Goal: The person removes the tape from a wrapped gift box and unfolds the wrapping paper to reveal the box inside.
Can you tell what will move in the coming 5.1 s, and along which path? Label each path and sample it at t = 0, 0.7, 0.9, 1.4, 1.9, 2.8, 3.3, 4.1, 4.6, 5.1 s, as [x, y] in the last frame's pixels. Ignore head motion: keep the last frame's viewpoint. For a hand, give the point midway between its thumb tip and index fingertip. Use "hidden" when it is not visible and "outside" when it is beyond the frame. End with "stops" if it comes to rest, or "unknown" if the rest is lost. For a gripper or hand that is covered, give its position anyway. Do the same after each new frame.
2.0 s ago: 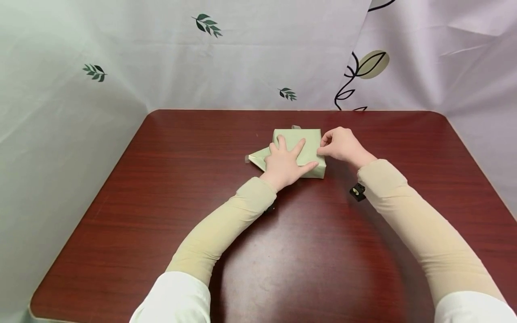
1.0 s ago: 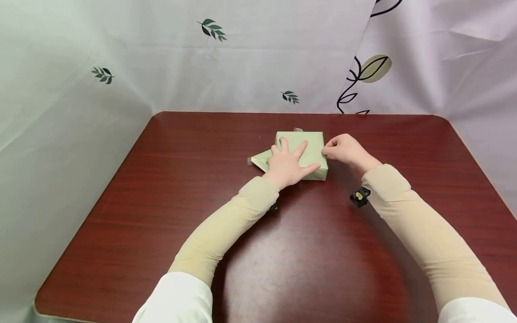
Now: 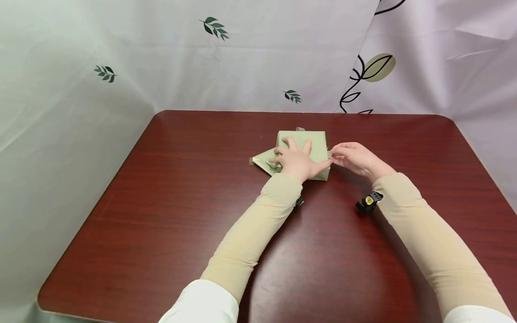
piece of clear tape: [330, 153] [333, 156] [336, 156] [345, 161] [346, 168] stops
left hand: [318, 149] [319, 149] [319, 149] [318, 149] [318, 149] [286, 145] [279, 142] [278, 138] stops
right hand: [330, 151] [337, 150] [339, 152] [349, 156] [343, 143] [323, 149] [322, 144] [321, 136] stops

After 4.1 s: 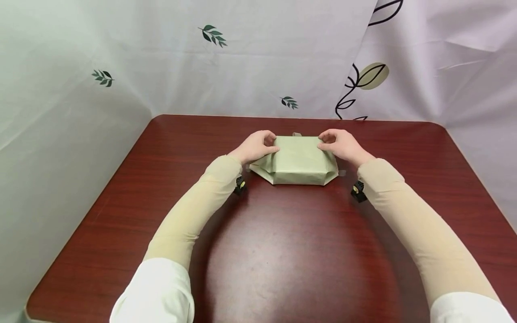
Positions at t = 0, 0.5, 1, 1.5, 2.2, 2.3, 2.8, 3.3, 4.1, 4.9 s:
green and peach wrapping paper: [298, 160] [298, 160] [298, 160] [298, 160] [298, 160] [298, 160] [298, 164] [296, 167] [297, 173] [294, 186]
right hand: [317, 141] [317, 141] [316, 141] [316, 142] [315, 146] [315, 147] [314, 157] [313, 160] [317, 174] [317, 214]

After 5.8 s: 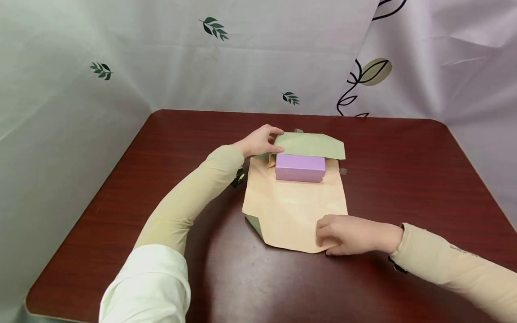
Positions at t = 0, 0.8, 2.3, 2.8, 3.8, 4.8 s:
left hand: [281, 141] [281, 141] [256, 111] [258, 129] [258, 153] [251, 209]
right hand: [324, 252] [329, 156] [339, 120] [334, 128] [326, 150] [332, 149]

